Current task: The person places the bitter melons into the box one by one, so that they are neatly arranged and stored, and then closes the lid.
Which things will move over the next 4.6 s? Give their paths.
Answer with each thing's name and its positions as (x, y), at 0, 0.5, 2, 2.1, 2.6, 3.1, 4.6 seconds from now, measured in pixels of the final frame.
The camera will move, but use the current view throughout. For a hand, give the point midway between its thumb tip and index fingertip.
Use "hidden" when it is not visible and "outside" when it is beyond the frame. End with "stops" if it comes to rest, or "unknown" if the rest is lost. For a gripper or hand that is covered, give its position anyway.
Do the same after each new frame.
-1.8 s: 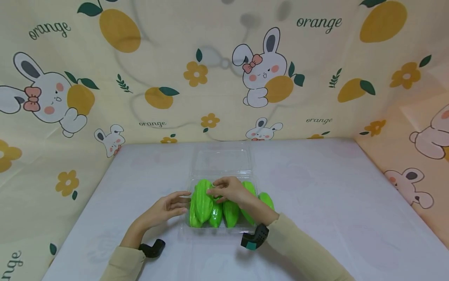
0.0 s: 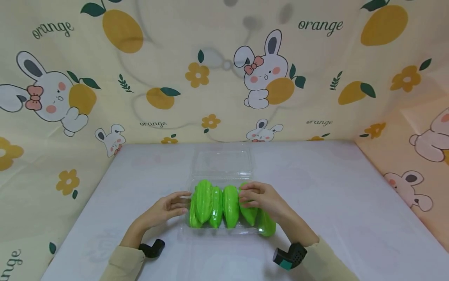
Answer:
green bitter melon: (267, 216) (267, 216) (267, 216) (267, 216) (265, 216) (266, 214) (281, 201)
right hand: (246, 192) (259, 190) (271, 196) (271, 197) (268, 200) (269, 198) (285, 185)

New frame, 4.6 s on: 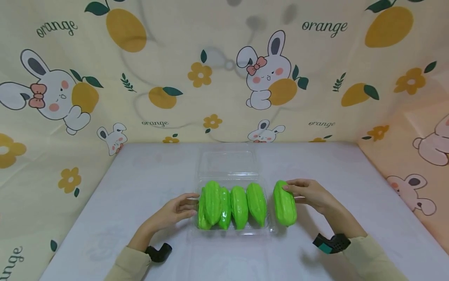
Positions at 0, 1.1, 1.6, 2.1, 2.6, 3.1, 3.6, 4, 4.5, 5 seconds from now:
green bitter melon: (284, 204) (270, 205) (258, 206) (251, 204) (245, 203) (240, 204) stops
right hand: (287, 186) (274, 187) (262, 187) (256, 186) (250, 185) (244, 186) (243, 187) (242, 187) (243, 186) (247, 185)

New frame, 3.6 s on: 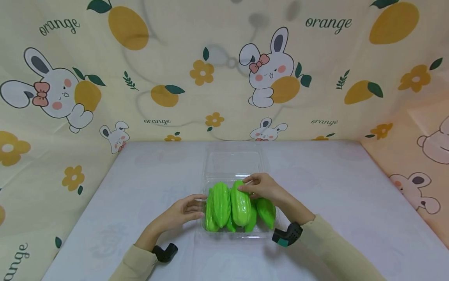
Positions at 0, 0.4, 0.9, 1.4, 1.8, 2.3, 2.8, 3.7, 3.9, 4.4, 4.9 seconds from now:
left hand: (210, 206) (210, 205) (210, 205) (210, 205) (210, 205) (206, 193) (201, 173) (207, 166) stops
right hand: (245, 185) (244, 185) (245, 185) (249, 183) (257, 180) (265, 177) (273, 169) stops

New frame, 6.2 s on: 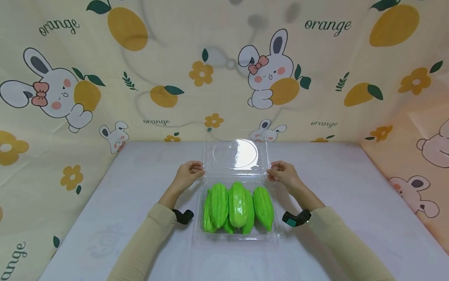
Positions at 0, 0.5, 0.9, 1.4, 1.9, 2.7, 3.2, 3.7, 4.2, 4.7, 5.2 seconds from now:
green bitter melon: (238, 205) (238, 205) (238, 205) (238, 205) (238, 205) (238, 205) (238, 197) stops
green bitter melon: (219, 205) (219, 205) (219, 205) (219, 205) (219, 205) (219, 205) (220, 196) stops
left hand: (208, 168) (208, 168) (207, 169) (207, 170) (207, 167) (204, 147) (204, 152) (203, 159) (201, 170) stops
right hand: (272, 169) (274, 168) (275, 164) (277, 150) (278, 149) (279, 152) (280, 154) (281, 161) (281, 167) (283, 172) (284, 172)

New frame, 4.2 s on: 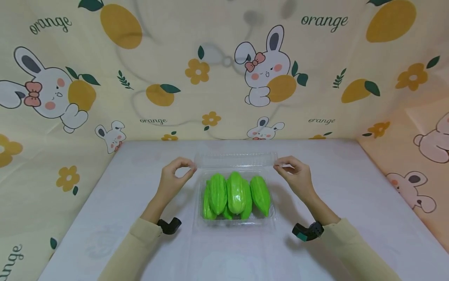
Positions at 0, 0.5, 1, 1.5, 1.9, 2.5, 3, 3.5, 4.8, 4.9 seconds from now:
clear plastic clamshell box: (236, 193) (236, 193) (236, 193) (236, 193) (236, 193) (236, 194) (239, 191) (241, 190) (243, 184) (243, 184)
green bitter melon: (236, 193) (236, 193) (236, 193) (236, 193) (236, 193) (236, 193) (239, 190) (240, 188) (244, 181) (243, 180)
green bitter melon: (218, 194) (218, 194) (218, 194) (218, 194) (218, 194) (218, 194) (220, 191) (222, 188) (225, 182) (225, 182)
left hand: (199, 169) (197, 173) (197, 171) (200, 172) (198, 173) (200, 180) (203, 179) (205, 181) (209, 189) (209, 190)
right hand: (279, 165) (281, 170) (282, 170) (282, 174) (281, 177) (281, 180) (283, 180) (284, 186) (285, 201) (285, 201)

